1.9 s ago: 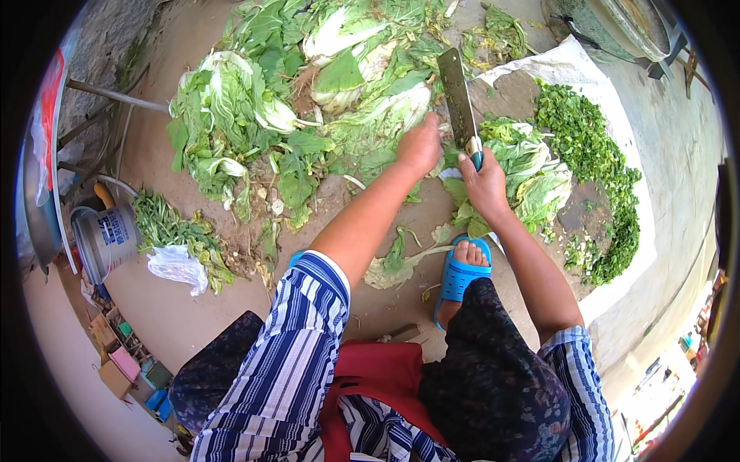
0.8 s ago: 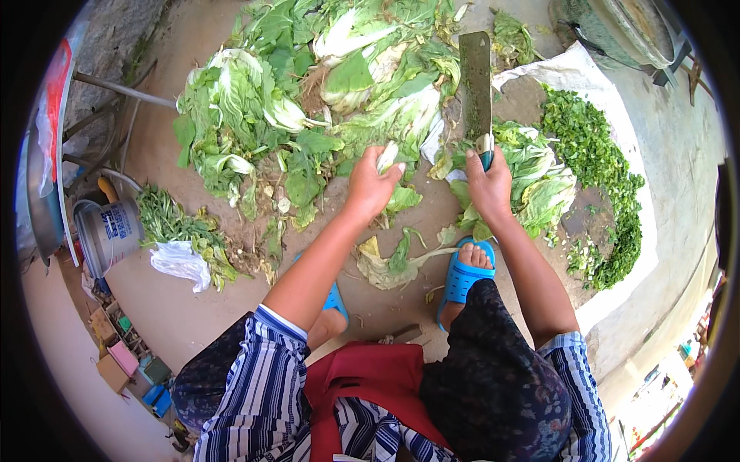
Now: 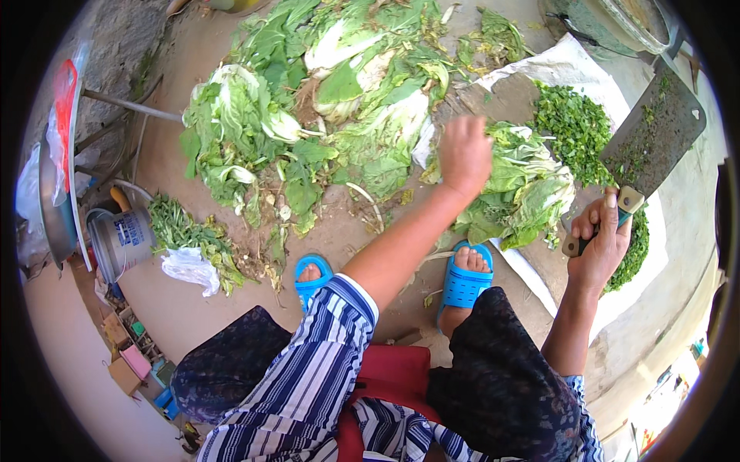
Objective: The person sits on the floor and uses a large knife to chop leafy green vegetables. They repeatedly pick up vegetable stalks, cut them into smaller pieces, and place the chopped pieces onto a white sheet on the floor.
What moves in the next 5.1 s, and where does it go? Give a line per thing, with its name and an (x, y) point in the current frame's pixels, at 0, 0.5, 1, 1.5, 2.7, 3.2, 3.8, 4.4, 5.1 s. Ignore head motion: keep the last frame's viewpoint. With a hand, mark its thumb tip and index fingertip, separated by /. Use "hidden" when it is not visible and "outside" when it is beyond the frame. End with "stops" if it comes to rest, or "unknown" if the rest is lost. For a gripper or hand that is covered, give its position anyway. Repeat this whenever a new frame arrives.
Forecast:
cleaver with teal handle: (647, 144) (590, 137) (501, 126) (465, 137) (467, 152) (483, 133) (466, 118) (471, 116) (469, 103)
slender leafy cabbage stalk: hidden hidden (241, 188) (224, 191) (322, 164) (386, 176) (424, 160) (426, 159) (430, 156)
left hand: (498, 148)/(491, 126) (292, 105)/(281, 98) (252, 207)/(243, 203) (225, 201)/(226, 200) (289, 153)/(303, 141) (398, 153)/(391, 141) (441, 141)/(451, 131) stops
right hand: (614, 195)/(609, 192) (561, 195)/(557, 189) (487, 205)/(486, 200) (457, 211)/(457, 207) (463, 227)/(462, 222) (477, 210)/(479, 205) (472, 173)/(483, 172) (471, 169)/(480, 174) (464, 150)/(473, 159)

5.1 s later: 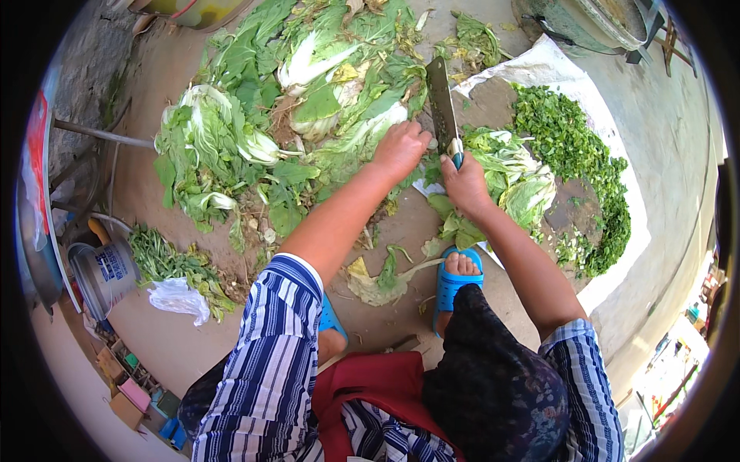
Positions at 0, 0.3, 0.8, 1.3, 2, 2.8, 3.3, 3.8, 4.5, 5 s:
cleaver with teal handle: (443, 111) (435, 109) (436, 108) (569, 127) (590, 153) (488, 137) (444, 146) (450, 151) (448, 165) (461, 147)
slender leafy cabbage stalk: (407, 167) (397, 171) (378, 171) (470, 172) (467, 176) hidden hidden hidden hidden hidden
cabbage stalk with curved white stem and root: (212, 204) (212, 204) (212, 204) (212, 204) (212, 204) (204, 198) (165, 207) (162, 205) (133, 207) (278, 204)
left hand: (416, 147)/(422, 143) (406, 151)/(414, 145) (374, 144)/(376, 141) (481, 163)/(472, 146) (430, 123)/(420, 117) (228, 204)/(227, 197) (145, 208)/(141, 223) (137, 202)/(135, 219) (89, 194)/(89, 213) (278, 160)/(272, 162)
right hand: (441, 159)/(451, 166) (433, 156)/(443, 160) (432, 159)/(442, 163) (538, 180)/(534, 185) (563, 197)/(557, 198) (474, 207)/(473, 206) (442, 219)/(442, 215) (447, 222)/(445, 220) (443, 230)/(443, 228) (453, 220)/(454, 215)

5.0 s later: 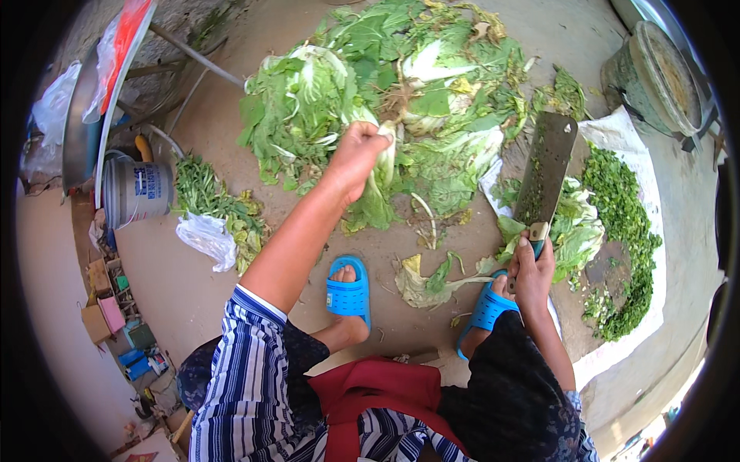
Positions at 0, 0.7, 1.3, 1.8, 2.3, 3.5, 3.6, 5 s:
cleaver with teal handle: (546, 178) (519, 160) (513, 147) (592, 150) (674, 204) (544, 163) (542, 162) (510, 141)
cabbage stalk with curved white stem and root: (377, 173) (465, 181) (461, 185) (499, 220) (553, 221) hidden hidden hidden
thin green stalk with root: hidden hidden hidden hidden hidden (338, 143) (336, 142) (462, 233)
left hand: (389, 134)/(382, 135) (499, 182)/(497, 171) (494, 184)/(491, 175) (521, 205)/(516, 198) (559, 193)/(558, 174) (328, 145)/(328, 137) (333, 143)/(333, 134) (473, 233)/(471, 220)
right hand: (524, 238)/(524, 235) (513, 210)/(520, 212) (507, 195)/(515, 198) (572, 203)/(568, 208) (644, 246)/(637, 242) (532, 229)/(529, 228) (528, 228)/(525, 227) (479, 211)/(492, 201)

